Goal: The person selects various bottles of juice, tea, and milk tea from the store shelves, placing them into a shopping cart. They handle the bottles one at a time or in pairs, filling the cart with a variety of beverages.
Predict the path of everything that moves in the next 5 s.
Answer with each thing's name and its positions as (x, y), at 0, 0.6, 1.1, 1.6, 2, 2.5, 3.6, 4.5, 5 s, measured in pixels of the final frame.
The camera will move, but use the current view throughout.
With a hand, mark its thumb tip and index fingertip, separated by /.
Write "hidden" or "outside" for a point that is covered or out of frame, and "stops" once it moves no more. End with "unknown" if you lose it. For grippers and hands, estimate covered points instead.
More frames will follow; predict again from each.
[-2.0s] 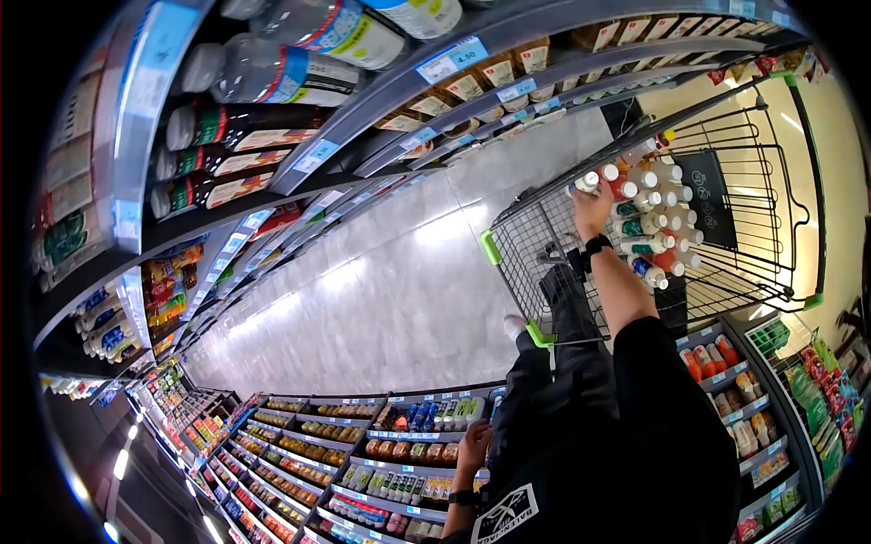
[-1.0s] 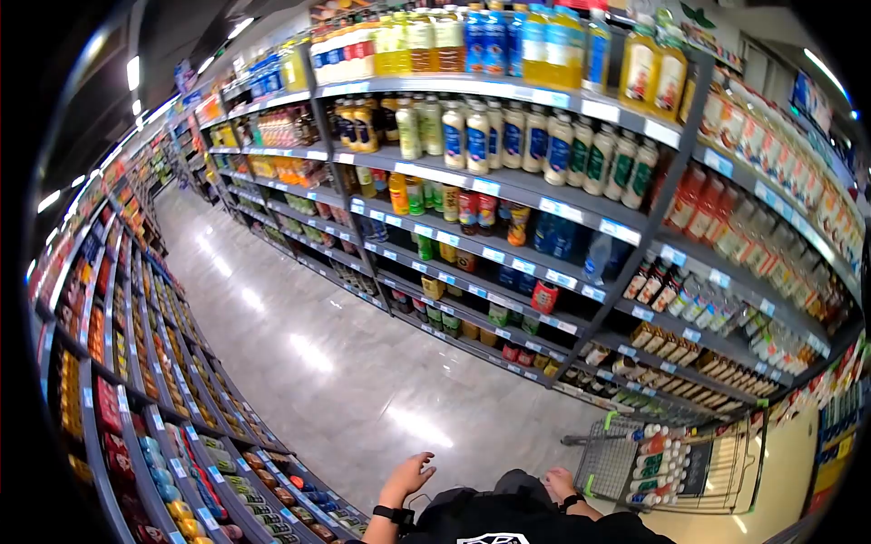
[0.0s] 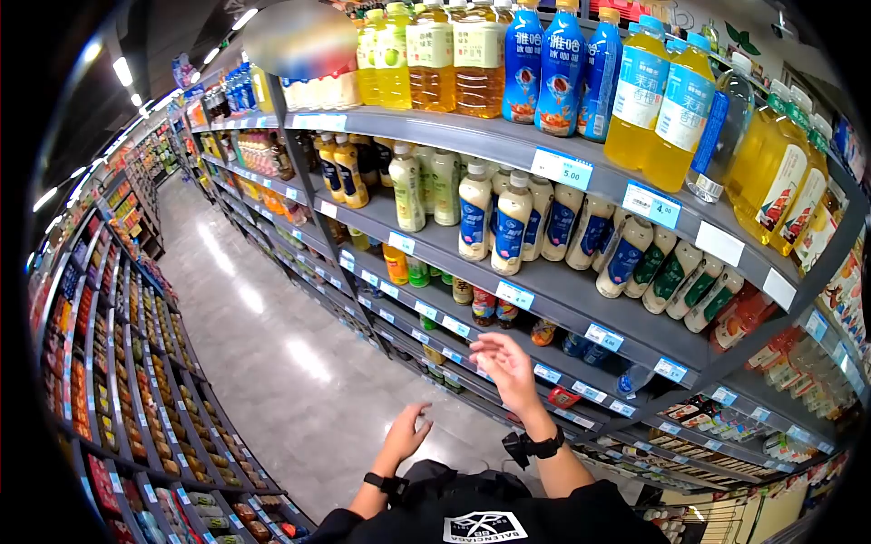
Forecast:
blue-label milk tea bottle: (509, 227) (515, 229) (502, 275) (510, 413) outside outside outside (635, 524) (635, 524)
blue-label milk tea bottle: (474, 215) (475, 212) (473, 230) (465, 333) (473, 475) (475, 455) (567, 501) outside outside
left hand: (432, 420)/(429, 402) (466, 246)/(456, 211) (478, 243)/(472, 218) (480, 349)/(485, 319) (458, 469)/(481, 462) (462, 465)/(475, 446) (557, 513)/(564, 494) outside outside
right hand: (481, 354)/(480, 336) (500, 258)/(527, 239) (486, 256)/(513, 247) (495, 387)/(534, 392) outside outside outside outside outside

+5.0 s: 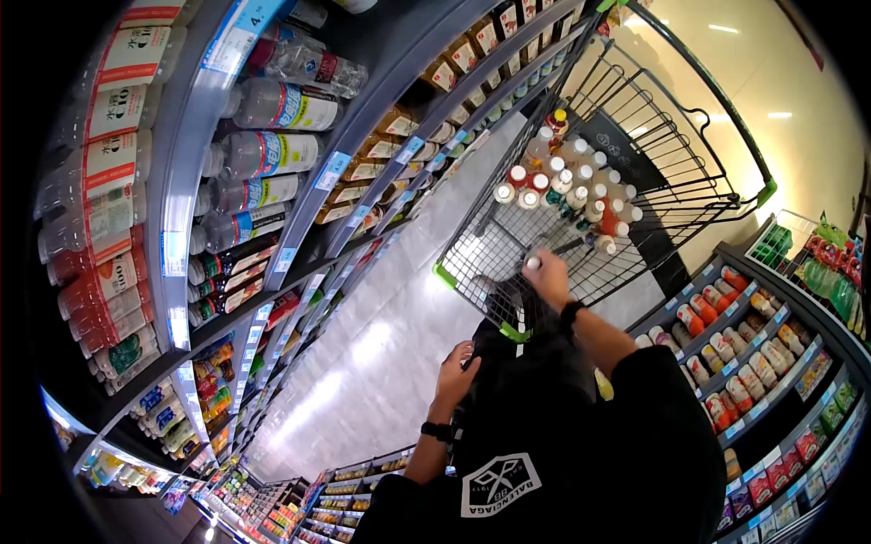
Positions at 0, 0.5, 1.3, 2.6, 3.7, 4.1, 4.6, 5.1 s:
shopping cart with green trim: (588, 193) (588, 193) (565, 221) (383, 383) stops
blue-label milk tea bottle: (533, 265) (547, 212) (374, 368) stops
pale green drink bottle: (178, 438) (178, 438) (178, 438) (178, 438) (270, 513) (286, 517) (312, 508) (358, 433)
pale green drink bottle: hidden hidden hidden (168, 425) (168, 425) (160, 427) (167, 414) (215, 465)
left hand: (480, 357)/(470, 337) (462, 368)/(460, 358) (362, 389)/(360, 378) (224, 452)/(215, 454) (284, 489)/(273, 486) (174, 458)/(164, 453) (164, 445)/(157, 436) (210, 481)/(203, 473)
right hand: (524, 265)/(532, 257) (534, 214)/(550, 204) (476, 340)/(497, 318) (448, 422)/(453, 415) (280, 496)/(272, 503) (303, 496)/(305, 501) (322, 491)/(329, 494) (355, 429)/(364, 423)

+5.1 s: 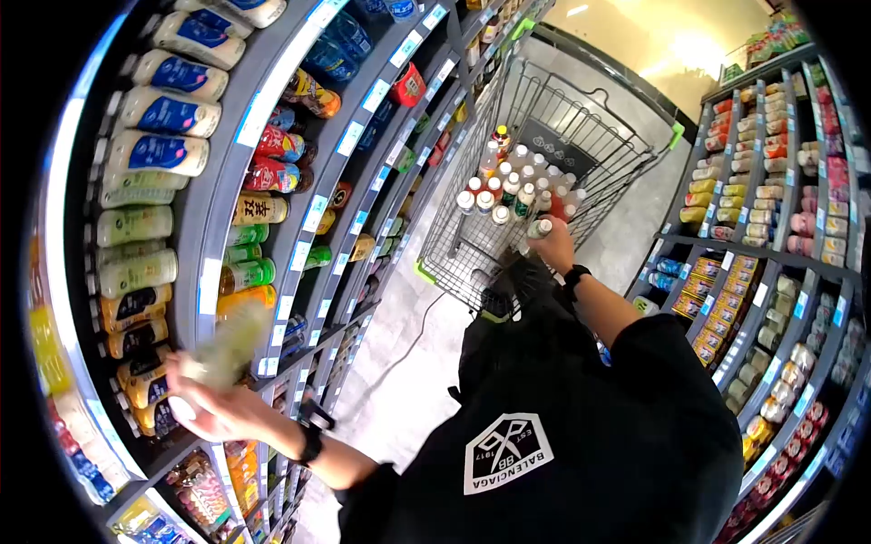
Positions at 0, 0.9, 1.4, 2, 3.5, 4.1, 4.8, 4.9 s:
pale green drink bottle: (540, 228) (519, 229) stops
pale green drink bottle: (222, 356) (467, 322) (507, 263) (555, 230) stops
orange juice bottle with navy label: hidden hidden hidden hidden (152, 412) (290, 425) (482, 357) (507, 335)
left hand: (191, 375)/(175, 363) (462, 317)/(449, 306) (494, 285)/(486, 279) (464, 325)/(457, 321) (155, 401)/(147, 410) (315, 416)/(278, 401) (165, 361)/(150, 377) (160, 349)/(148, 359)
right hand: (529, 237)/(540, 217) (492, 268)/(480, 250) (507, 272)/(503, 246) (535, 227)/(544, 224) (519, 321)/(519, 313) (386, 402)/(376, 381) (494, 325)/(507, 324) (518, 304)/(530, 302)

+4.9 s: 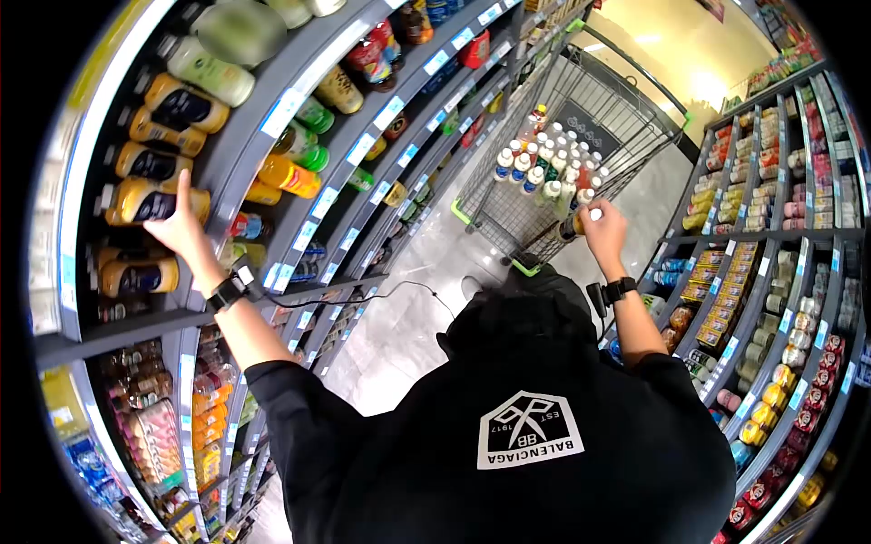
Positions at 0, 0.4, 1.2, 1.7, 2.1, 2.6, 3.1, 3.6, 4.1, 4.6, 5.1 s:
orange juice bottle with navy label: (577, 223) (582, 197) (567, 191) (566, 191) (566, 191) (566, 191) (562, 211) (538, 207) (494, 174) stops
orange juice bottle with navy label: (158, 204) (224, 245) (509, 290) (511, 284) (511, 289) (511, 295) (510, 298) (507, 299) (513, 316) (519, 267) (520, 186)
left hand: (183, 169)/(156, 190) (248, 188)/(224, 195) (522, 294)/(502, 283) (526, 286)/(507, 281) (527, 291)/(507, 287) (527, 297)/(507, 295) (526, 301)/(505, 296) (524, 301)/(503, 300) (529, 316)/(508, 315) (527, 285)/(507, 279) (514, 282)/(501, 276)
right hand: (582, 203)/(590, 205) (577, 195)/(582, 193) (558, 202)/(565, 201) (565, 185)/(572, 184) (563, 185)/(566, 179) (565, 195)/(578, 188) (559, 210)/(562, 212) (533, 204)/(539, 205) (503, 175)/(504, 170) (521, 236)/(519, 242) (517, 184)/(516, 177)

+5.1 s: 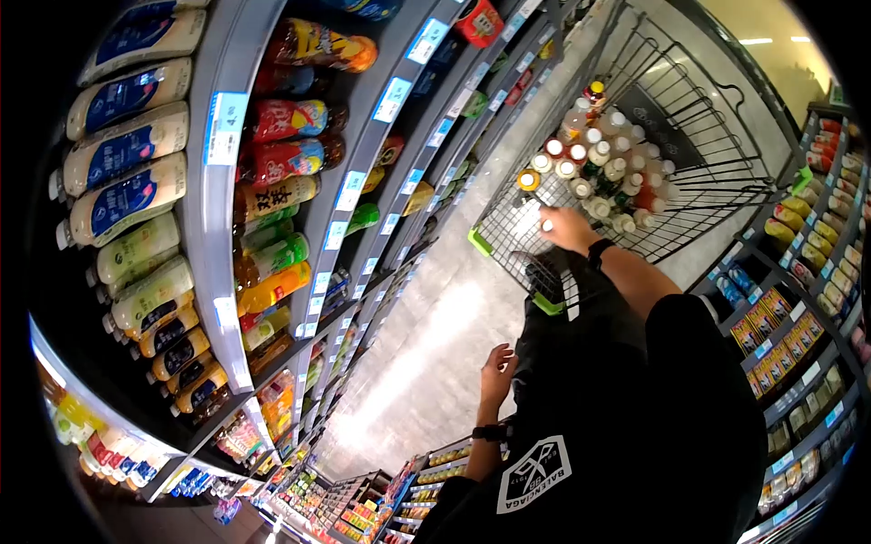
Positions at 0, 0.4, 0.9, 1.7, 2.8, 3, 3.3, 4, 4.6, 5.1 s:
orange juice bottle with navy label: (548, 227) (555, 187) stops
orange juice bottle with navy label: (200, 389) (200, 389) (200, 389) (200, 389) (223, 419) (256, 449) (317, 449) (420, 484) (495, 450) (538, 365)
dark tea bottle with green cap: hidden hidden hidden (230, 398) (241, 402) (252, 411) (258, 430) (372, 454) (450, 428) (457, 359)
left hand: (515, 354)/(506, 340) (506, 378)/(498, 368) (462, 377)/(457, 367) (380, 401)/(377, 396) (233, 412)/(226, 419) (240, 415)/(235, 425) (243, 431)/(240, 449) (380, 478)/(359, 473) (439, 451)/(443, 440) (440, 380)/(449, 361)
right hand: (544, 227)/(544, 215) (553, 190)/(552, 181) (573, 276)/(573, 283) (301, 360)/(297, 348) (213, 402)/(205, 411) (244, 429)/(241, 442) (305, 444)/(312, 440) (410, 482)/(424, 485) (481, 450)/(503, 449) (525, 368)/(549, 357)

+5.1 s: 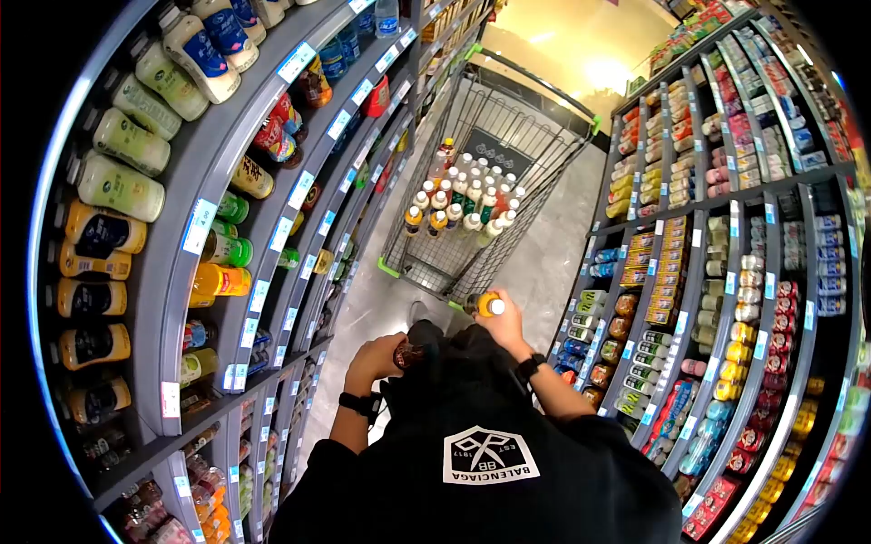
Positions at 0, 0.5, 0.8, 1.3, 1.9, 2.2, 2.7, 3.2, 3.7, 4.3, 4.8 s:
orange juice bottle with navy label: (483, 306) (457, 245) (448, 232) (451, 230) (451, 230) (451, 230) (451, 230) hidden hidden hidden hidden
dark tea bottle with green cap: (407, 355) (408, 370) (453, 367) (448, 338) (460, 258) (465, 239) hidden hidden hidden hidden hidden
dark tea bottle with green cap: (130, 486) (130, 486) (130, 486) (130, 486) (130, 486) (130, 486) (130, 486) (130, 486) (130, 486) (127, 485) (156, 503)
left hand: (400, 369)/(402, 343) (416, 368)/(404, 350) (463, 359)/(444, 347) (464, 336)/(436, 334) (446, 336)/(430, 326) (448, 368)/(433, 352) (439, 405)/(405, 397) (415, 491)/(396, 490) (402, 510)/(390, 509) (261, 533)/(250, 530) outside
right hand: (474, 311)/(489, 288) (453, 250)/(457, 230) (445, 235)/(452, 219) (438, 301)/(438, 301) (457, 254)/(459, 244) (461, 234)/(467, 228) (454, 275)/(453, 276) (402, 393)/(393, 387) (320, 488)/(311, 486) (134, 513)/(112, 496) (150, 527)/(153, 525)

